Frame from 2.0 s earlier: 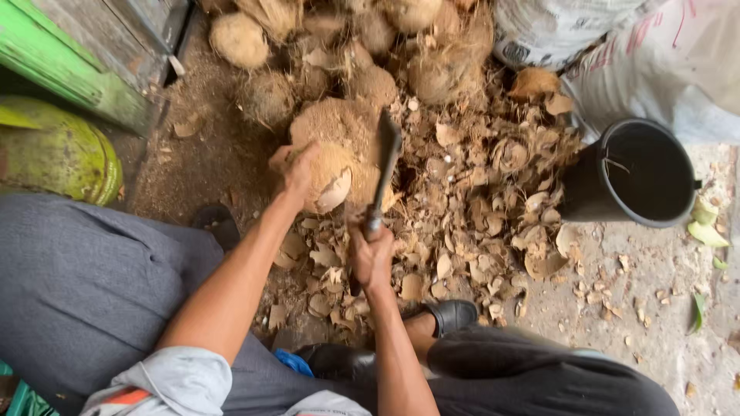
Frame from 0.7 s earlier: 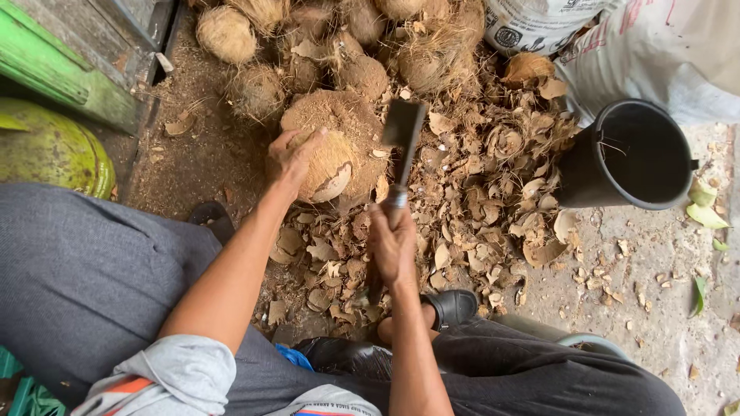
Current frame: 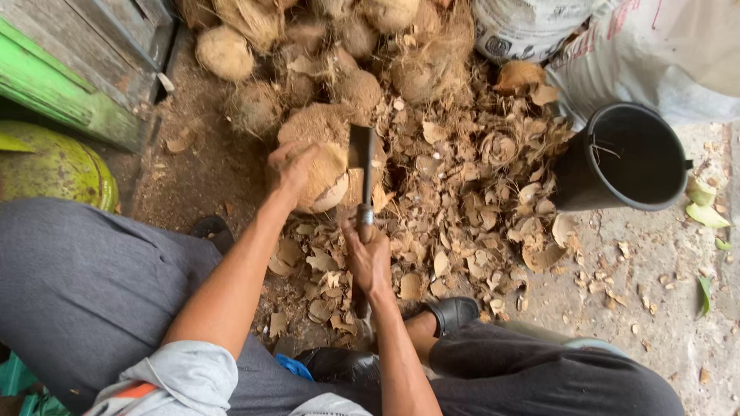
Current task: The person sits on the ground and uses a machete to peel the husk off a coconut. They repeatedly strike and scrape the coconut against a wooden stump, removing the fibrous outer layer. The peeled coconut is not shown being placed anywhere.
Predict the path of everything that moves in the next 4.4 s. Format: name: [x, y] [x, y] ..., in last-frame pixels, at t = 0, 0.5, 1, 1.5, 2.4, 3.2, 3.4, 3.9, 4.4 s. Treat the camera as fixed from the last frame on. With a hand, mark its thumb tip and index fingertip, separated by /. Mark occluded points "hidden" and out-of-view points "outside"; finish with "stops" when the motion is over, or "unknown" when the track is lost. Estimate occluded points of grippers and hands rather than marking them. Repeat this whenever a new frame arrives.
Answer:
partly shelled coconut: [319, 178] [322, 179] [301, 189] [312, 181] [313, 179] [314, 180] [316, 177] [321, 180] [315, 171]
machete with wooden handle: [365, 187] [398, 179] [373, 199] [390, 187] [387, 177] [383, 182] [366, 195] [366, 197] [359, 203]
left hand: [320, 145]/[306, 142] [317, 152]/[313, 162] [290, 146]/[282, 149] [307, 145]/[298, 150] [306, 148]/[298, 156] [322, 155]/[298, 134] [313, 142]/[303, 139] [322, 142]/[301, 136] [306, 146]/[300, 148]
right hand: [347, 217]/[349, 236] [359, 221]/[357, 234] [354, 222]/[357, 238] [360, 219]/[366, 240] [349, 219]/[350, 243] [358, 220]/[361, 238] [347, 223]/[354, 242] [346, 223]/[348, 236] [344, 235]/[348, 242]

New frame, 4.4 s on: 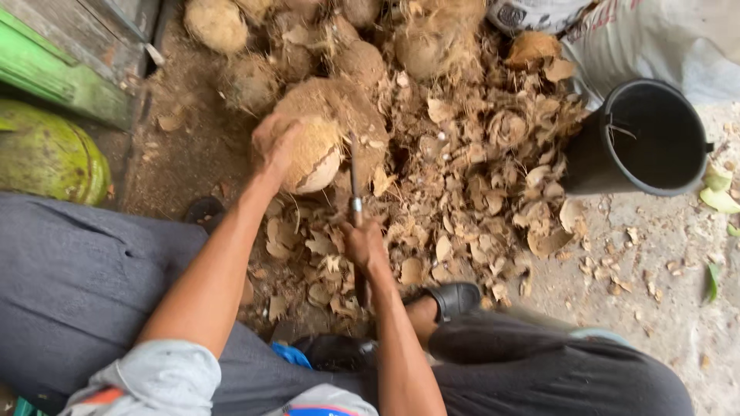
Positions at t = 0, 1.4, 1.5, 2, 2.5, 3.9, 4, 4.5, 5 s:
partly shelled coconut: [309, 156] [303, 161] [302, 160] [302, 164] [303, 164] [306, 160] [310, 161] [305, 162] [294, 173]
machete with wooden handle: [355, 191] [390, 152] [361, 175] [343, 179] [376, 162] [390, 160] [417, 169] [350, 183] [352, 197]
left hand: [299, 130]/[293, 131] [288, 126]/[282, 144] [291, 125]/[283, 143] [292, 125]/[282, 138] [296, 134]/[285, 144] [304, 131]/[288, 132] [304, 129]/[291, 134] [298, 132]/[295, 134] [292, 125]/[285, 134]
right hand: [339, 224]/[343, 230] [349, 200]/[350, 218] [335, 207]/[340, 227] [327, 214]/[328, 228] [344, 214]/[345, 233] [354, 206]/[354, 226] [359, 208]/[358, 227] [339, 209]/[342, 224] [339, 211]/[341, 226]

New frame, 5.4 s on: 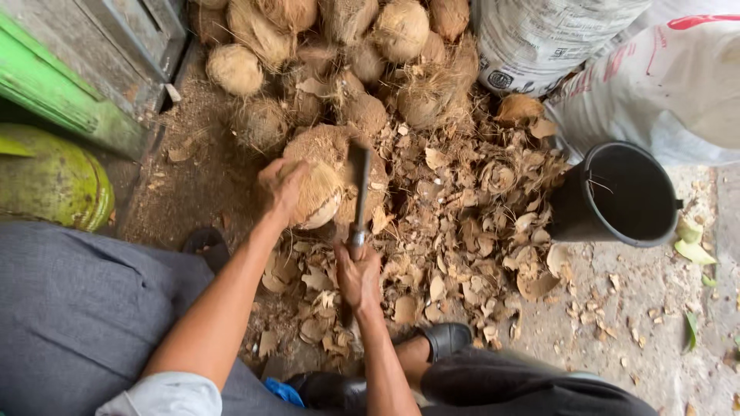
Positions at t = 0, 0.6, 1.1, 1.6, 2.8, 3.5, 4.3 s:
machete with wooden handle: [361, 210] [375, 214] [348, 220] [389, 205] [373, 204] [365, 201] [343, 219]
left hand: [307, 156]/[301, 162] [301, 159]/[296, 168] [297, 162]/[295, 162] [299, 163]/[291, 180] [303, 158]/[299, 168] [306, 165]/[297, 172] [294, 166]/[287, 170]
right hand: [340, 235]/[346, 254] [345, 232]/[347, 251] [331, 259]/[329, 266] [349, 240]/[350, 257] [340, 230]/[344, 250] [340, 238]/[338, 253] [328, 254]/[330, 262]

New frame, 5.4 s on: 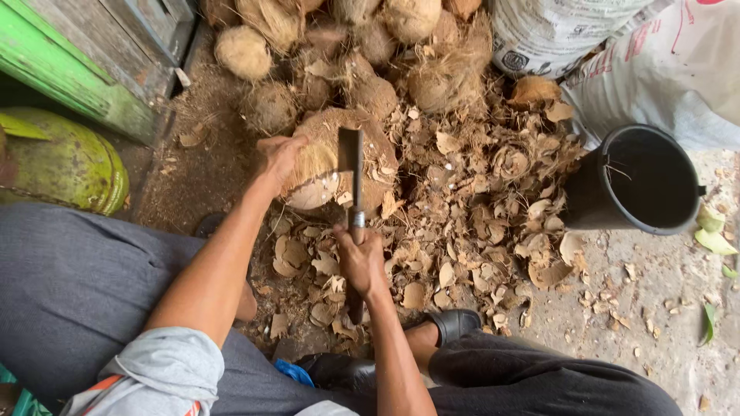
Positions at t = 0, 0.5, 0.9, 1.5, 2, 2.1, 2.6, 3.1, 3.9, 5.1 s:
partly shelled coconut: [310, 176] [310, 179] [313, 180] [312, 178] [310, 184] [312, 181] [310, 183] [321, 173] [327, 181] [315, 188]
machete with wooden handle: [356, 193] [369, 183] [369, 179] [351, 204] [402, 178] [395, 193] [349, 208] [363, 199] [426, 184] [389, 199]
left hand: [306, 140]/[296, 152] [307, 146]/[293, 159] [309, 150]/[304, 156] [301, 149]/[300, 159] [310, 152]/[302, 159] [310, 151]/[301, 160] [306, 146]/[294, 158] [310, 147]/[304, 154] [325, 148]/[311, 166] [311, 156]/[309, 154]
right hand: [340, 223]/[341, 239] [343, 229]/[342, 244] [346, 225]/[343, 242] [339, 241]/[345, 250] [359, 223]/[362, 243] [350, 221]/[353, 240] [336, 239]/[335, 246] [340, 242]/[348, 258] [372, 231]/[376, 245] [360, 229]/[362, 246]

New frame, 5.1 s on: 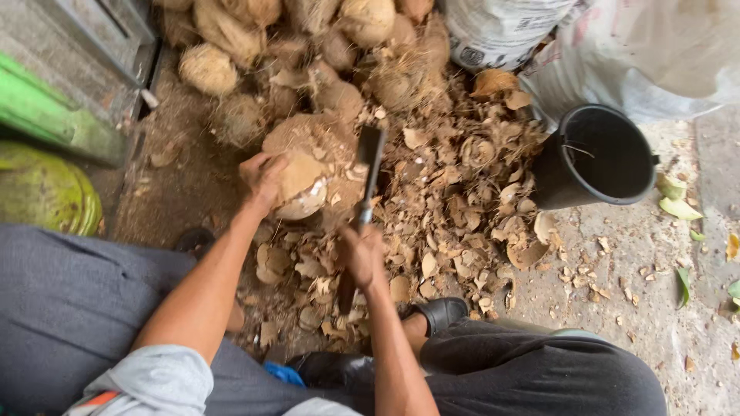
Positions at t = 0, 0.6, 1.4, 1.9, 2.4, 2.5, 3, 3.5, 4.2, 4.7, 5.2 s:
partly shelled coconut: [295, 185] [297, 178] [287, 176] [283, 174] [288, 178] [287, 181] [296, 168] [290, 166] stops
machete with wooden handle: [369, 188] [352, 197] [342, 196] [335, 186] [347, 195] [357, 189] [329, 182] [335, 190] [334, 181] [345, 174] [369, 160]
left hand: [288, 153]/[286, 151] [304, 155]/[294, 153] [281, 157]/[278, 148] [282, 147]/[259, 148] [291, 149]/[267, 144] [284, 143]/[268, 144] [262, 135]/[276, 149] [260, 136]/[281, 152] [260, 142]/[279, 155] [259, 144]/[266, 161] [263, 144]/[260, 163]
right hand: [343, 220]/[346, 237] [334, 224]/[336, 233] [336, 235]/[342, 240] [321, 223]/[326, 239] [330, 227]/[334, 235] [337, 222]/[340, 232] [333, 218]/[332, 236] [340, 225]/[337, 229] [327, 222]/[330, 241] [326, 212]/[333, 233] [346, 202]/[345, 215]

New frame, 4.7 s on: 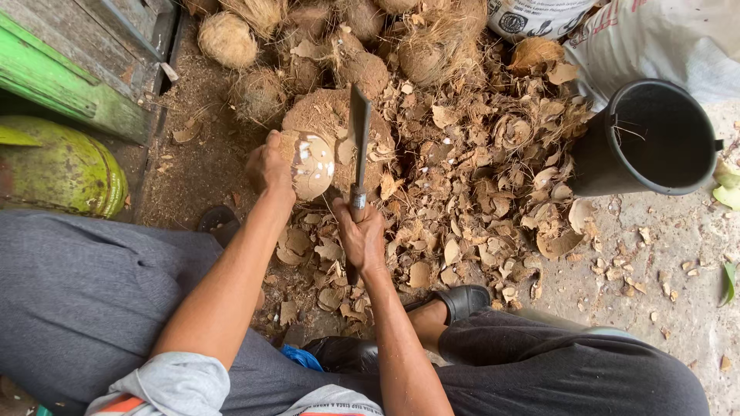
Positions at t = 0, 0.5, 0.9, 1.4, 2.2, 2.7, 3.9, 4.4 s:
partly shelled coconut: [302, 166] [300, 164] [298, 168] [310, 158] [314, 161] [319, 162] [315, 162] [317, 169]
machete with wooden handle: [358, 168] [384, 154] [360, 173] [396, 168] [364, 181] [391, 160] [371, 170] [363, 183]
left hand: [272, 136]/[278, 153] [276, 137]/[272, 155] [273, 143]/[272, 156] [302, 129]/[283, 131] [305, 131]/[299, 144] [308, 132]/[307, 146] [308, 131]/[295, 156] [307, 139]/[299, 142]
right hand: [339, 207]/[346, 228] [360, 197]/[358, 210] [353, 205]/[355, 214] [374, 207]/[379, 204] [351, 224]/[354, 237] [361, 213]/[365, 234] [353, 218]/[363, 235] [345, 221]/[350, 237]

